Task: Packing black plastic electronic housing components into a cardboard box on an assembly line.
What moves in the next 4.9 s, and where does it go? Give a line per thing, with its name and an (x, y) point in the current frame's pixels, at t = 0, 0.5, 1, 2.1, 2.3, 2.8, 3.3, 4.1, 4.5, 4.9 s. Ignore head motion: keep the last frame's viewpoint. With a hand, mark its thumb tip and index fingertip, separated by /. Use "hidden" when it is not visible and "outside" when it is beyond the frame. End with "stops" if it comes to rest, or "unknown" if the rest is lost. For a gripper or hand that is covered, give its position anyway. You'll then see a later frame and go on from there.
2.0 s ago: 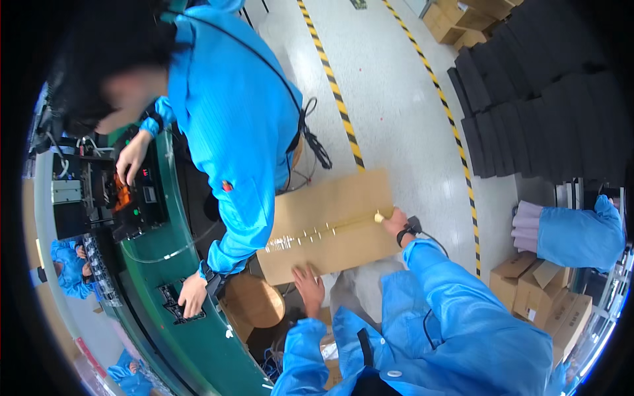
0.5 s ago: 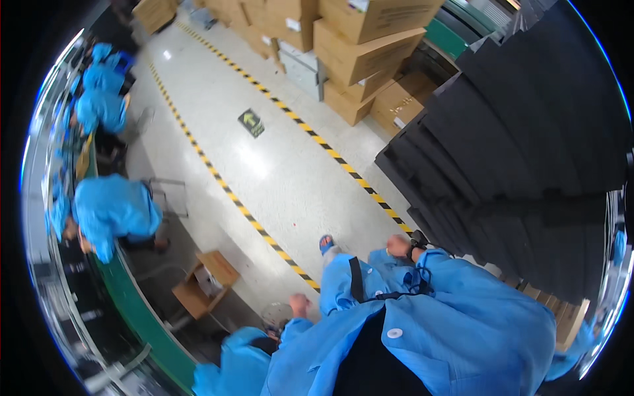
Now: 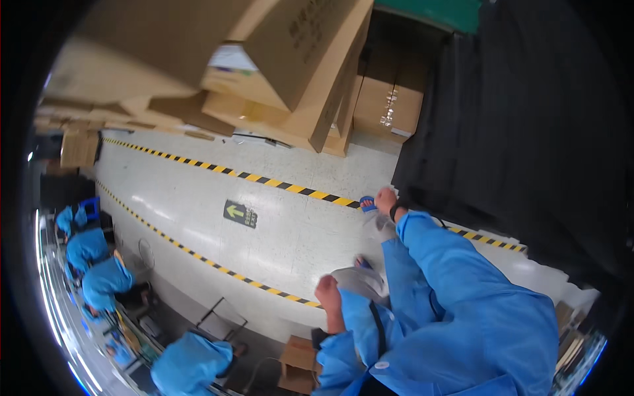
brown cardboard box with flaps: (388, 99) (402, 96) (404, 91) (402, 125) (383, 150) (367, 182) (356, 262) outside outside outside
left hand: (337, 273)/(339, 274) (300, 304)/(302, 307) (300, 298)/(302, 300) (281, 313)/(284, 313) (279, 315)/(281, 315) (228, 287)/(232, 288) (246, 269)/(245, 267) (442, 389)/(449, 385) (435, 371)/(430, 360) (494, 366)/(488, 356)
right hand: (391, 189)/(389, 190) (395, 107)/(409, 101) (382, 103)/(384, 106) (359, 170)/(361, 169) (333, 196)/(336, 196) (318, 223)/(323, 222) (334, 296)/(335, 293) outside outside outside

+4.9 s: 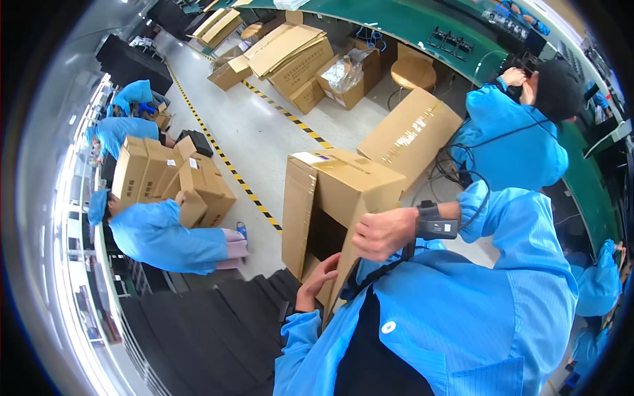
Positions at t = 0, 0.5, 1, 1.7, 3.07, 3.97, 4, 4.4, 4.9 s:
brown cardboard box with flaps: (337, 218) (287, 132) (327, 7) (374, 13) (378, 7) (370, 11) (370, 12) (361, 22) (365, 32)
left hand: (342, 274)/(346, 255) (256, 169)/(254, 155) (269, 19)/(275, 8) (337, 19)/(344, 4) (360, 22)/(360, 23) outside outside outside outside
right hand: (369, 246)/(373, 240) (291, 79)/(288, 75) outside (388, 42)/(389, 37) outside (406, 13)/(419, 12) (404, 13)/(416, 12) (403, 20)/(407, 20) (403, 30)/(408, 29)

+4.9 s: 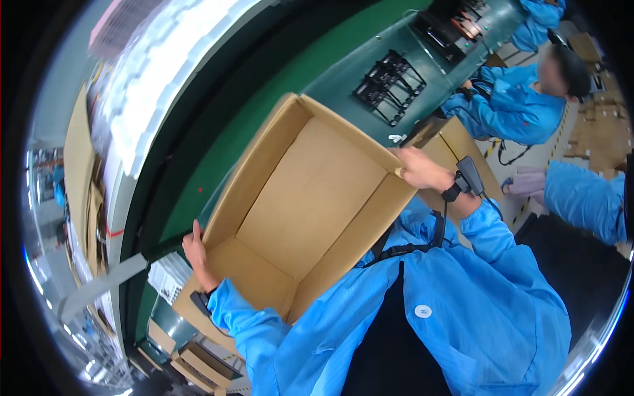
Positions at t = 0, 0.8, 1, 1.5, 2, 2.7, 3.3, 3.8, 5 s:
brown cardboard box with flaps: (302, 208) (303, 189) (289, 185) (286, 177) (288, 181) (279, 157) stops
black plastic housing: (377, 100) (377, 100) (377, 100) (370, 91) (405, 122) (378, 136) (320, 224) (301, 235) (302, 266)
black plastic housing: (390, 87) (390, 87) (390, 87) (384, 83) (423, 109) (386, 79) (286, 171) (269, 181) (261, 208)
left hand: (194, 221)/(202, 234) (191, 223)/(207, 216) (168, 218)/(175, 214) (386, 201)/(368, 191) (385, 196)/(372, 193) (307, 171)/(297, 156) (281, 259)/(300, 214) (271, 264)/(267, 229) (284, 302)/(265, 267)
right hand: (404, 169)/(387, 155) (395, 161)/(379, 138) (379, 150)/(367, 130) (377, 108)/(382, 102) (423, 135)/(425, 131) (422, 133)/(413, 114) (345, 198)/(330, 183) (327, 210)/(311, 193) (337, 227)/(315, 212)

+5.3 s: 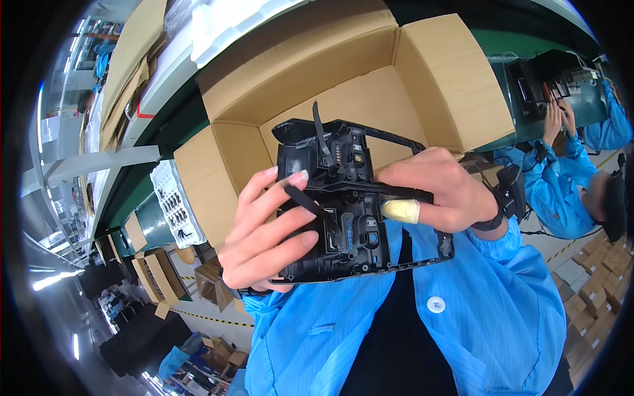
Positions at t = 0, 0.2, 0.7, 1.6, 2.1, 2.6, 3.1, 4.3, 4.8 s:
black plastic housing: (357, 235) (363, 243) (364, 251) (356, 255) (280, 148) (282, 148) (277, 137) stops
black plastic housing: (342, 153) (367, 151) (393, 148) (341, 182) (388, 130) (405, 139) (353, 189) (290, 132) (287, 134)
left hand: (314, 257)/(310, 227) (320, 257)/(326, 246) (324, 251)/(339, 250) (328, 269)/(328, 270) (276, 136)/(274, 126) (276, 130)/(274, 117) (356, 232)/(366, 174) (289, 127)/(287, 115) (293, 172)/(290, 170)
right hand: (395, 213)/(381, 188) (401, 216)/(394, 195) (425, 227)/(407, 194) (390, 229)/(377, 204) (410, 157)/(419, 154) (433, 182)/(436, 174) (418, 213)/(409, 201) (417, 150)/(422, 144) (517, 122)/(518, 123)

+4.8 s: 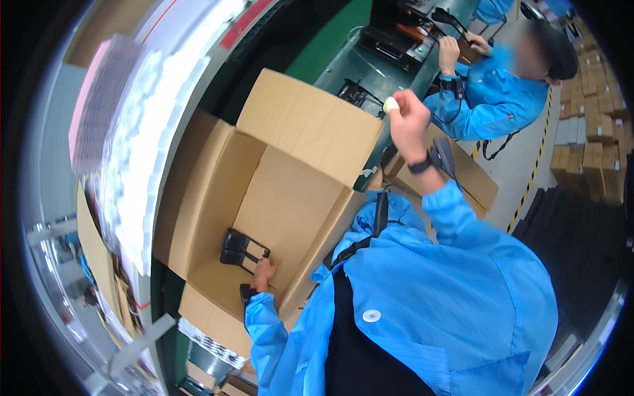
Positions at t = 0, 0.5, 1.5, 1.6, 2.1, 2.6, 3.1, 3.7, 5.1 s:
black plastic housing: (359, 96) (340, 115) (346, 216) (332, 238) (316, 264) (309, 262) (312, 266) (312, 288) (309, 277)
black plastic housing: hidden (357, 104) (347, 141) (319, 168) (289, 205) (283, 204) (284, 209) (279, 225) (275, 226)
left hand: (272, 266)/(270, 265) (327, 223)/(326, 221) (322, 254)/(318, 212) (312, 267)/(330, 220) (298, 287)/(280, 269) (293, 283)/(274, 265) (297, 288)/(275, 272) (289, 303)/(278, 300) (298, 301)/(270, 281)
right hand: (389, 103)/(391, 103) (354, 126)/(358, 121) (388, 199)/(384, 179) (365, 219)/(355, 195) (349, 240)/(334, 221) (341, 241)/(329, 223) (340, 244)/(327, 225) (341, 260)/(326, 243) (333, 254)/(323, 239)

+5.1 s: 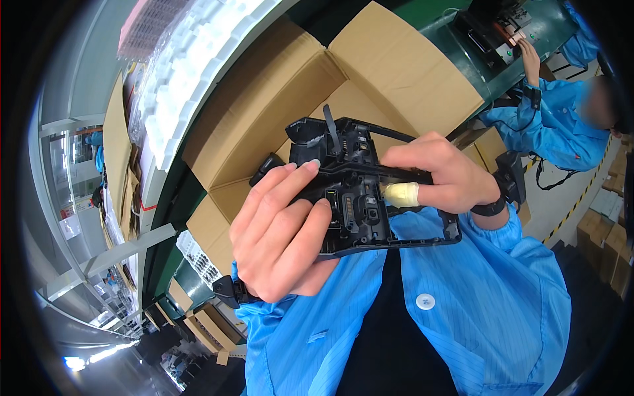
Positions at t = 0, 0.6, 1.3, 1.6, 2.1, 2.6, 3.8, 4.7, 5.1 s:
black plastic housing: (362, 213) (360, 209) (319, 201) (305, 164) (301, 170) (305, 146) stops
black plastic housing: (345, 144) (342, 147) (377, 107) (408, 107) (409, 124) (385, 164) (404, 169) (387, 180) (311, 142)
left hand: (338, 237)/(323, 199) (325, 238)/(314, 201) (297, 214)/(286, 192) (290, 162)/(287, 154) (283, 158)/(279, 145) (327, 198)/(348, 141) (379, 208)/(357, 171) (379, 195)/(365, 169) (299, 138)/(297, 128)
right hand: (395, 197)/(386, 179) (394, 194)/(384, 174) (415, 146)/(407, 131) (442, 148)/(439, 144) (438, 168)/(437, 163) (422, 190)/(421, 182) (454, 194)/(456, 180) (426, 165)/(415, 165) (460, 134)/(452, 128)

